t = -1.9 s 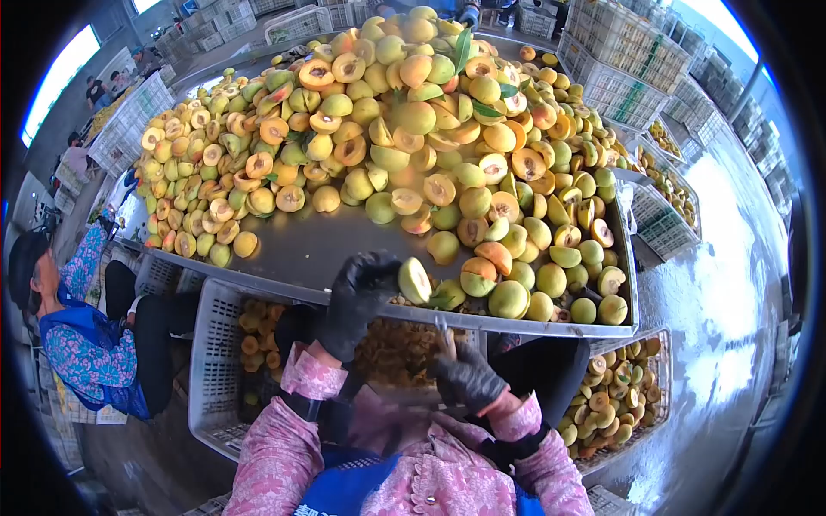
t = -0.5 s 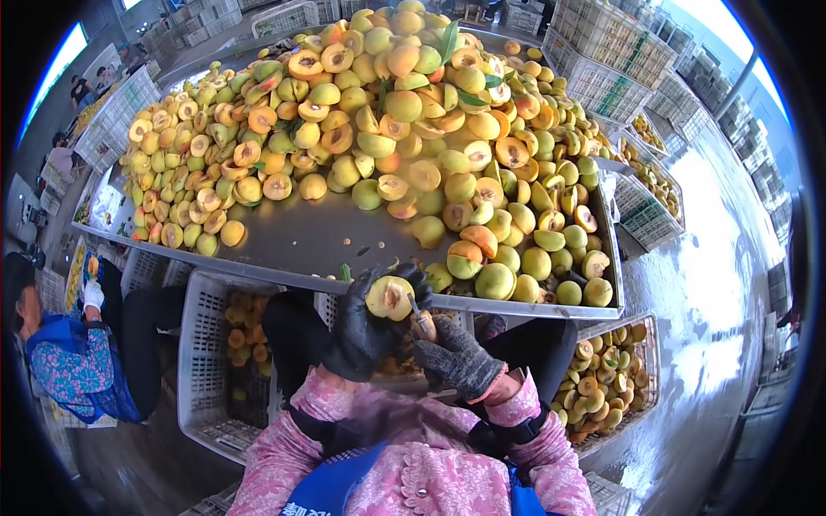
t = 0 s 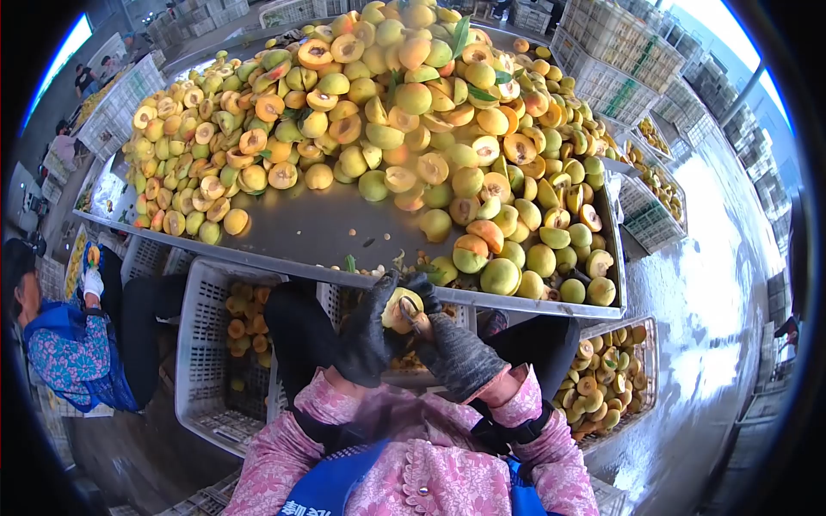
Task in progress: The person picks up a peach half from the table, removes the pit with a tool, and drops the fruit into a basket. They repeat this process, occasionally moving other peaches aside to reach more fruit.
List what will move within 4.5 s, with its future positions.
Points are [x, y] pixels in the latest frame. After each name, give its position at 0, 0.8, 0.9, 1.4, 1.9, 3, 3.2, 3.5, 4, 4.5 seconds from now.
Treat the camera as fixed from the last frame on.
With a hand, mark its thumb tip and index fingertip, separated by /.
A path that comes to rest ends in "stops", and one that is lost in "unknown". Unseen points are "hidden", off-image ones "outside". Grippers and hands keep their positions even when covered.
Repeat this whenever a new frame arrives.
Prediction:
wooden-handled pitting knife: [417, 319] [413, 345] [413, 345] [409, 357] hidden hidden hidden hidden hidden [439, 338]
pale green peach half: [401, 310] [407, 333] [406, 334] [410, 336] [433, 355] [222, 318] hidden hidden hidden hidden
yellow-green peach half: [373, 186] [373, 186] [373, 186] [373, 186] [373, 186] [373, 186] [373, 186] [375, 181] [362, 217] [374, 274]
left hand: [400, 296]/[412, 285] [408, 328]/[413, 308] [405, 330]/[408, 311] [408, 307]/[422, 315] [475, 323]/[469, 325] [231, 296]/[227, 294] [225, 263]/[216, 252] [381, 184]/[374, 160] [350, 196]/[375, 195] [350, 249]/[386, 237]
right hand: [420, 352]/[418, 323] [414, 368]/[416, 354] [414, 370]/[415, 355] [404, 385]/[403, 373] [397, 389]/[394, 377] [412, 366]/[418, 357] [421, 368]/[424, 358] [427, 363]/[425, 354] [430, 357]/[431, 350] [446, 373]/[438, 360]

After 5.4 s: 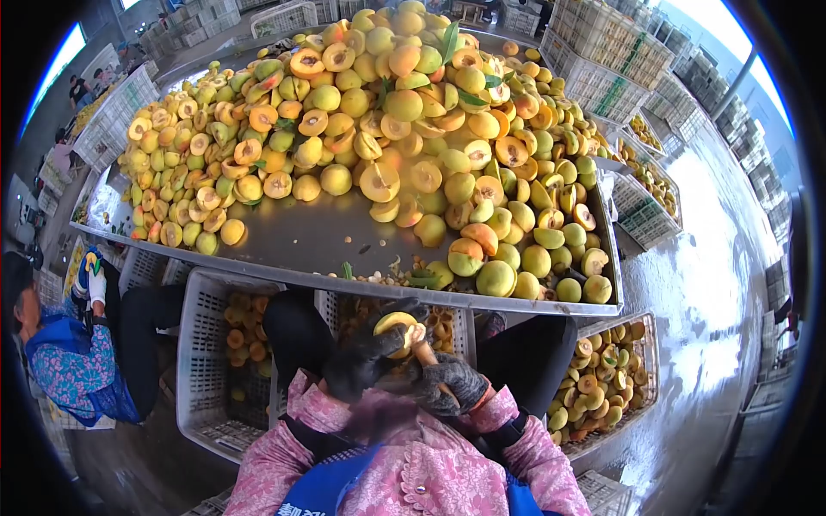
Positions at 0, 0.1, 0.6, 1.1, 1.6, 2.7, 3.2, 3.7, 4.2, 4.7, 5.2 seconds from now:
wooden-handled pitting knife: [422, 351] [421, 351] [426, 317] [427, 322] [446, 331] [395, 345] [397, 344] [425, 330] [416, 328] [407, 349] [401, 348]
yellow-green peach half: [396, 333] [396, 332] [395, 328] [397, 336] [371, 330] [361, 331] [380, 335] [378, 336] [394, 348] [385, 340] [389, 338]
left hand: [403, 335]/[412, 308] [406, 334]/[408, 309] [400, 329]/[407, 311] [418, 343]/[427, 321] [365, 310]/[379, 286] [328, 311]/[346, 296] [383, 333]/[380, 310] [412, 349]/[411, 326] [412, 360]/[407, 328] [404, 353]/[394, 316] [390, 335]/[390, 327]
right hand: [423, 365]/[406, 360] [422, 364]/[406, 361] [405, 335]/[405, 327] [412, 340]/[410, 334] [428, 356]/[431, 331] [391, 369]/[390, 355] [398, 370]/[397, 357] [420, 345]/[406, 340] [408, 350]/[415, 339] [407, 376]/[409, 360] [400, 372]/[390, 354]

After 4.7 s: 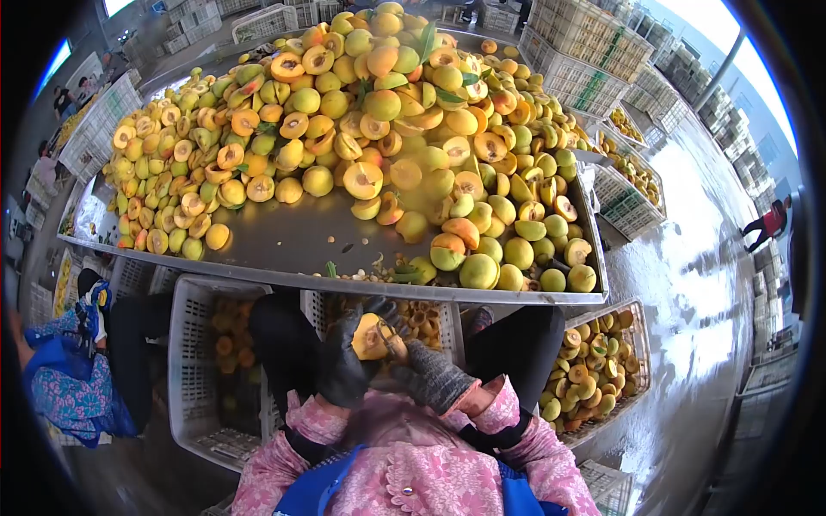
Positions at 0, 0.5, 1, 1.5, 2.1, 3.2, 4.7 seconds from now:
wooden-handled pitting knife: [394, 344] [387, 344] [382, 345] [378, 343] [380, 355] [377, 357] [400, 321]
yellow-green peach half: [372, 337] [374, 335] [371, 337] [369, 333] [371, 346] [370, 341] [347, 347]
left hand: [390, 348]/[379, 312] [376, 331]/[376, 323] [360, 325]/[371, 314] [361, 324]/[365, 310] [378, 340]/[384, 326] [373, 331]/[379, 319] [350, 344]/[343, 320]
right hand: [395, 371]/[396, 355] [388, 368]/[377, 350] [381, 369]/[371, 345] [370, 369]/[376, 349] [384, 378]/[370, 345] [370, 381]/[364, 371] [386, 343]/[397, 323]

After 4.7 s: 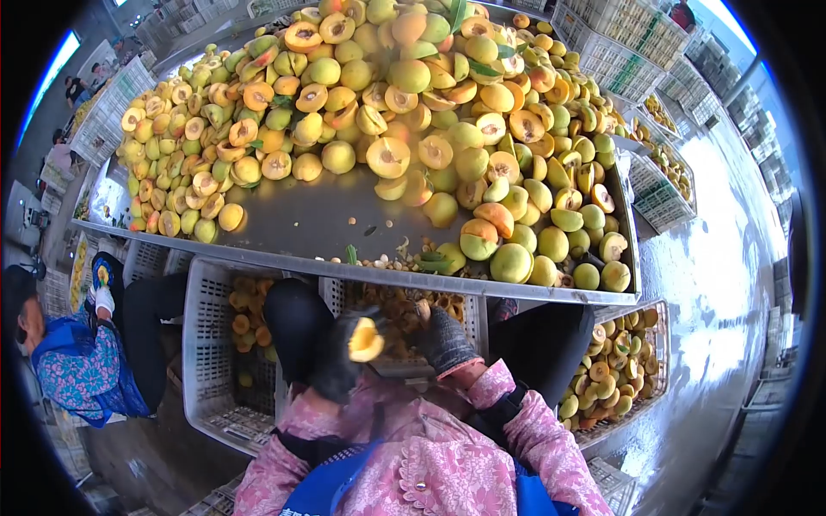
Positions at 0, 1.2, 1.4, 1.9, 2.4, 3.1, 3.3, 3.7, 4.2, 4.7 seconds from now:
wooden-handled pitting knife: [423, 312] [462, 300] [460, 259] [442, 272] [440, 294] [420, 321] [418, 321] [412, 333] [406, 343] [400, 350]
large yellow peach half: [388, 156] [393, 202] [413, 260] [417, 293] [410, 307] [402, 315] [401, 316] [404, 319] [399, 330] [395, 333]
left hand: [369, 338]/[362, 312] [400, 199]/[395, 182] [419, 258]/[417, 230] [410, 278]/[424, 263] [409, 293]/[420, 272] [395, 300]/[406, 283] [401, 304]/[407, 287] [394, 317]/[399, 300] stops
right hand: [408, 336]/[420, 314] [444, 328]/[445, 309] [439, 291]/[449, 267] [427, 295]/[439, 280] [423, 317]/[423, 290] [416, 352]/[411, 330] [415, 359]/[405, 326] [409, 363]/[402, 347] [397, 368]/[392, 361] [385, 365]/[377, 350]

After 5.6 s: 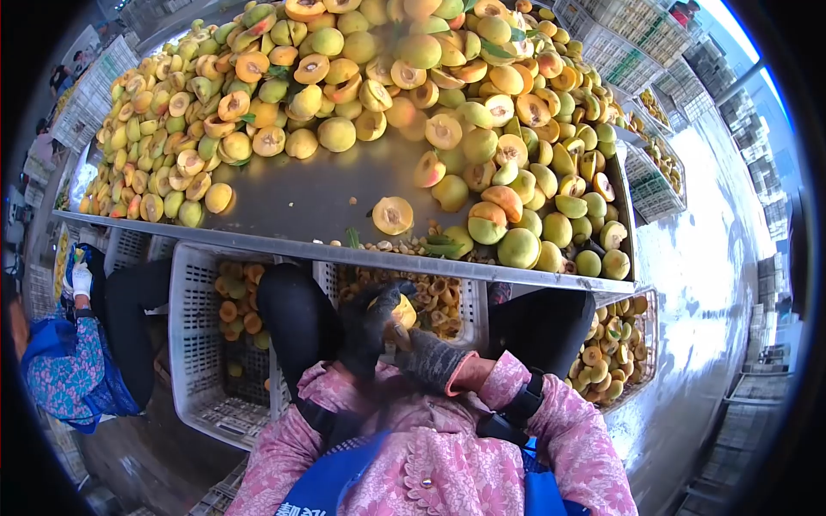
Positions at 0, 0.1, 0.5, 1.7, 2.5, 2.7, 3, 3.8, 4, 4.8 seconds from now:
wooden-handled pitting knife: [398, 335] [398, 336] [398, 335] [383, 317] [394, 320] [394, 323] [403, 295] [435, 321] [455, 322] [447, 316]
large yellow peach half: [400, 313] [400, 313] [402, 313] [389, 298] [390, 305] [391, 306] [382, 308] hidden hidden hidden
small orange-fleshed peach half: [392, 215] [392, 215] [392, 215] [392, 215] [392, 215] [392, 215] [392, 215] [392, 215] [415, 218] [418, 301]
left hand: [394, 297]/[402, 289] [396, 296]/[407, 288] [396, 301]/[407, 290] [379, 292]/[374, 272] [393, 303]/[388, 283] [396, 305]/[393, 286] [394, 302]/[388, 287] [330, 230]/[312, 199] [422, 226]/[415, 202] [426, 279]/[440, 257]
right hand: [395, 362]/[387, 353] [396, 362]/[388, 355] [398, 367]/[384, 355] [381, 357]/[380, 354] [398, 357]/[396, 352] [397, 355]/[398, 349] [400, 324]/[399, 314] [447, 344]/[440, 337] [454, 351]/[454, 344] [441, 344]/[438, 320]

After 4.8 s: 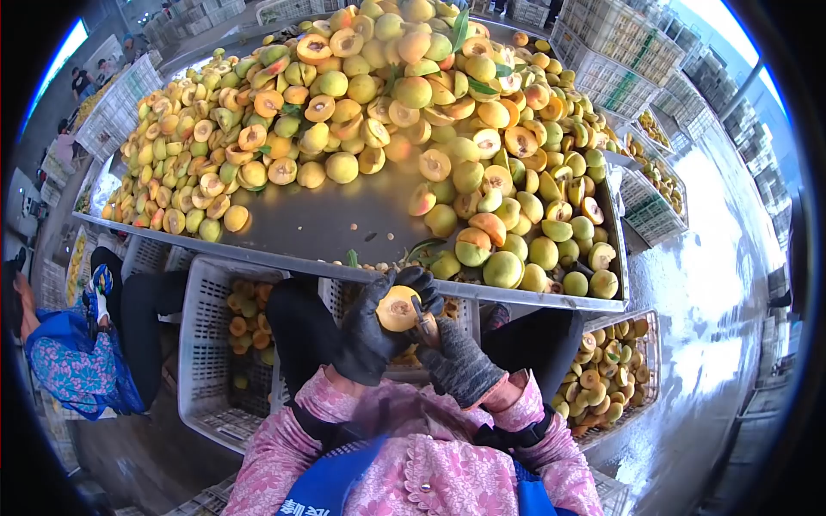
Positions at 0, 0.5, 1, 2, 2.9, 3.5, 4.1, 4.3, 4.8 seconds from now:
wooden-handled pitting knife: [426, 324] [415, 320] [409, 322] [401, 321] [418, 304] [408, 323] [402, 324] [400, 330] [403, 337]
small orange-fleshed peach half: [399, 308] [405, 311] [399, 314] [393, 314] [393, 319] [387, 312] [392, 316] [390, 318] [392, 326]
left hand: [404, 288]/[419, 271] [403, 299]/[416, 286] [407, 312]/[410, 302] [379, 294]/[397, 287] [404, 315]/[403, 292] [407, 320]/[396, 284] [385, 297]/[405, 290] [380, 296]/[401, 291] [405, 323]/[410, 310]
right hand: [419, 348]/[418, 327] [407, 354]/[404, 324] [403, 358]/[395, 312] [400, 339]/[395, 326] [401, 325]/[409, 296] [409, 351]/[409, 331] [397, 340]/[397, 327] [396, 348]/[395, 331] [401, 363]/[401, 361]

